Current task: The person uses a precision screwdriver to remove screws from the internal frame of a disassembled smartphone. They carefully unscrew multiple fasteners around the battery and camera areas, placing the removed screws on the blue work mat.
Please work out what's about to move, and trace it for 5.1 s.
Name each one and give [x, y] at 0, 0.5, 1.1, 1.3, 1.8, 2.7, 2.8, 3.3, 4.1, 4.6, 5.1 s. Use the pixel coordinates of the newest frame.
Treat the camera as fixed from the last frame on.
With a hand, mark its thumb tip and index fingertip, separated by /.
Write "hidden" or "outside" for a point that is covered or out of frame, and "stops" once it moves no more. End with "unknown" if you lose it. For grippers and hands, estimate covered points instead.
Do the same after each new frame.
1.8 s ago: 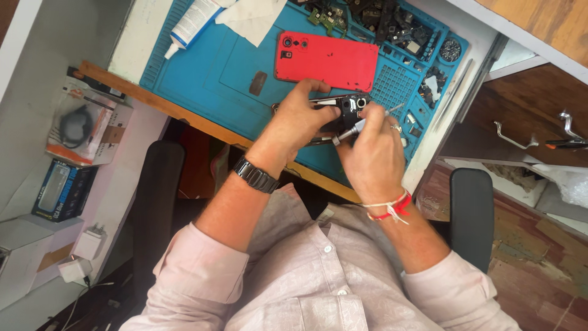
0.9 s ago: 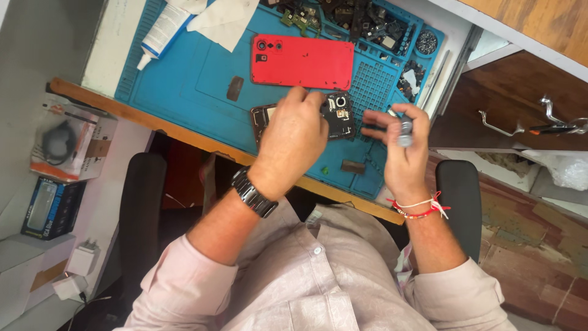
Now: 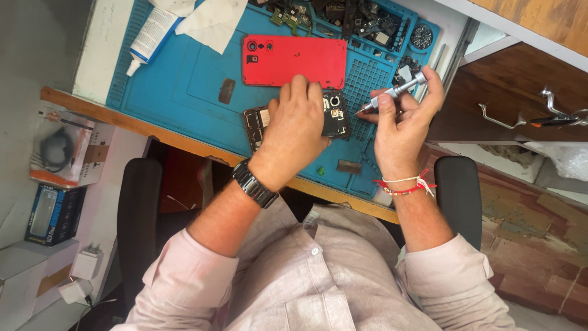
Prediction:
silver-blue precision screwdriver: [391, 93] [377, 82] [358, 85] [359, 84] [360, 85] [386, 108] [380, 111] [362, 131] [362, 132] [364, 128] [357, 133]
left hand: [325, 141]/[318, 93] [326, 141]/[318, 92] [328, 142]/[323, 91] [327, 143]/[330, 90] [326, 142]/[330, 89] [319, 143]/[331, 86] [318, 141]/[331, 86] [320, 141]/[333, 88] [325, 143]/[333, 90] [323, 142]/[327, 94] [323, 145]/[330, 90]
right hand: [382, 95]/[424, 69] [369, 97]/[370, 73] [345, 96]/[344, 93] [346, 95]/[344, 93] [346, 95]/[345, 88] [368, 119]/[410, 86] [364, 120]/[406, 88] [349, 140]/[374, 120] [358, 135]/[371, 122] [358, 132]/[375, 117] [357, 135]/[368, 125]

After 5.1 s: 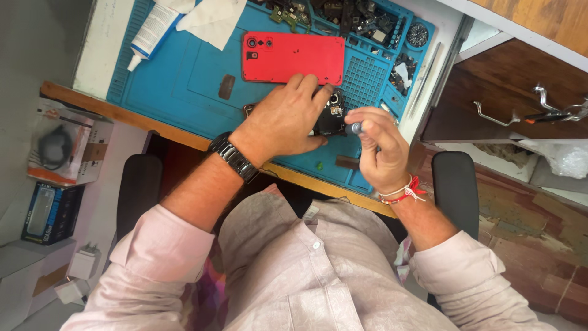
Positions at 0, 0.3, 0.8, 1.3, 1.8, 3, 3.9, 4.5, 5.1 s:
silver-blue precision screwdriver: [356, 128] [358, 128] [360, 124] [362, 123] [359, 123] [364, 122] [372, 115] [382, 50] [358, 82]
black motherboard cover with flap: [327, 114] [328, 115] [329, 115] [329, 115] [329, 114] [330, 115] [330, 113] [305, 87] [278, 58]
left hand: [322, 141]/[328, 87] [324, 140]/[328, 87] [325, 140]/[326, 87] [326, 139]/[325, 90] [327, 138]/[325, 93] [327, 137]/[325, 91] [328, 135]/[327, 84] [307, 110]/[296, 56] [280, 82]/[276, 34]
right hand: [356, 130]/[367, 119] [362, 125]/[365, 114] [360, 127]/[369, 114] [354, 133]/[373, 115] [354, 127]/[366, 114] [366, 126]/[378, 107] [366, 128]/[399, 95] [372, 55]/[373, 43] [352, 88]/[349, 78]

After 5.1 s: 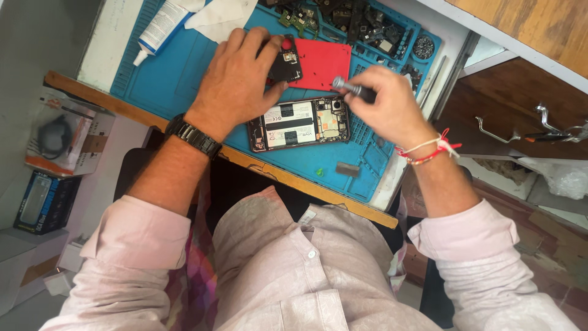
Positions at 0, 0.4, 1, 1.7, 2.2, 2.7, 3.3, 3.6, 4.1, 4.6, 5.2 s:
silver-blue precision screwdriver: [358, 90] [344, 99] [358, 55] [350, 79] [369, 94] [374, 106] [339, 127] [334, 131] [315, 144] [316, 145] [320, 147]
black motherboard cover with flap: [280, 63] [281, 61] [263, 52] stops
left hand: [281, 86]/[279, 39] [276, 78]/[281, 34] [263, 109]/[259, 93] [268, 113]/[264, 105] [253, 105]/[247, 106] [251, 116]/[241, 115] [268, 122]/[258, 107] [271, 124]/[263, 112] [267, 125]/[258, 109] [265, 125]/[254, 104] [256, 119]/[249, 104]
right hand: [352, 95]/[349, 86] [340, 107]/[341, 97] [342, 59]/[350, 59] [342, 86]/[342, 75] [356, 94]/[363, 90] [361, 109]/[362, 96] [328, 133]/[328, 121] [326, 136]/[325, 124] [329, 140]/[332, 137] [330, 141]/[329, 137] [334, 141]/[331, 133]

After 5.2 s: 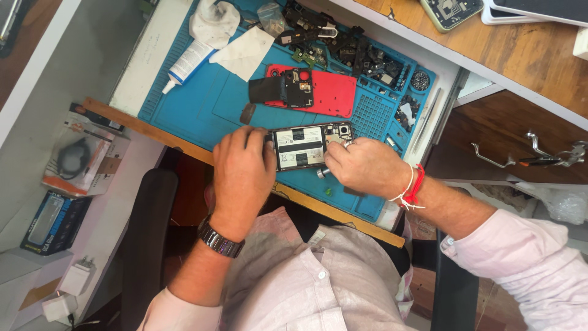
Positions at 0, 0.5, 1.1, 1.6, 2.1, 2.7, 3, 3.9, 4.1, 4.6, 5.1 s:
silver-blue precision screwdriver: [327, 171] [360, 152] [370, 155] [396, 120] [390, 113] [370, 117] [361, 120] [352, 128] [359, 126] [343, 137] [362, 126]
opened smartphone body: [305, 146] [307, 143] [320, 118] [300, 151] [302, 150] [300, 149] [300, 145] [301, 148] [300, 148] [299, 149] [302, 153]
left hand: [270, 145]/[263, 131] [282, 156]/[260, 154] [296, 123]/[278, 95] [331, 134]/[333, 129] [303, 142]/[303, 133] [299, 143]/[296, 135] [301, 145]/[299, 130] [291, 128]/[293, 122] [298, 134]/[303, 129] [311, 134]/[314, 134] [311, 133]/[311, 127]
right hand: [340, 166]/[337, 158] [342, 160]/[357, 140] [350, 158]/[364, 145] [383, 135]/[387, 121] [379, 119]/[414, 90] [355, 129]/[389, 98] [351, 130]/[378, 101] [343, 135]/[362, 118] [349, 130]/[370, 114] [338, 140]/[345, 129] [355, 131]/[375, 115]

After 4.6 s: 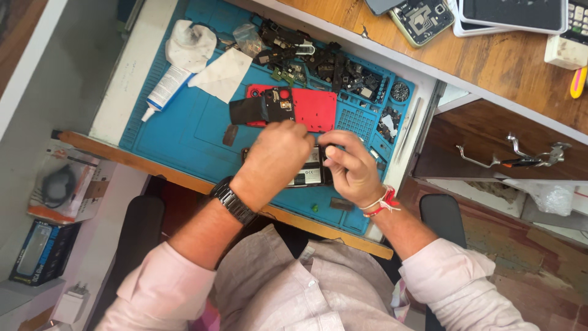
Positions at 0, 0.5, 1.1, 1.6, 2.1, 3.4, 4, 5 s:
silver-blue precision screwdriver: [329, 152] [348, 139] [352, 136] [352, 133] [352, 132] [357, 134] [349, 136] [340, 143]
left hand: [299, 150]/[301, 149] [299, 148]/[299, 143] [302, 151]/[295, 142] [296, 138]/[287, 136] [285, 151]/[289, 150] [368, 256]/[380, 240] [305, 160]/[299, 151] [302, 160]/[302, 149]
right hand: [326, 155]/[330, 145] [342, 144]/[358, 129] [343, 142]/[362, 126] [343, 140]/[363, 122] [342, 140]/[363, 120] [340, 142]/[364, 121] [338, 142]/[359, 126] [333, 146]/[349, 135]

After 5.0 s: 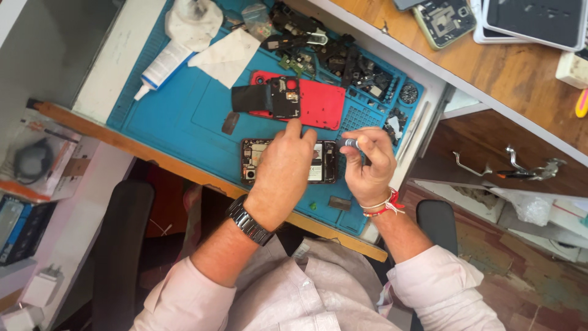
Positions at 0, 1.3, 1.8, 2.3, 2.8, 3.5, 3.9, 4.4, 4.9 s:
silver-blue precision screwdriver: [350, 143] [354, 134] [351, 136] [358, 146] [354, 135] [352, 134] [355, 131] stops
left hand: [307, 155]/[307, 144] [337, 143]/[348, 131] [335, 145]/[340, 134] [339, 148]/[342, 128] [322, 147]/[330, 142] [293, 164]/[300, 149] stops
right hand: [341, 144]/[362, 135] [338, 140]/[365, 124] [344, 138]/[361, 127] [338, 142]/[361, 128] [342, 139]/[364, 126] [354, 134]/[367, 121] stops

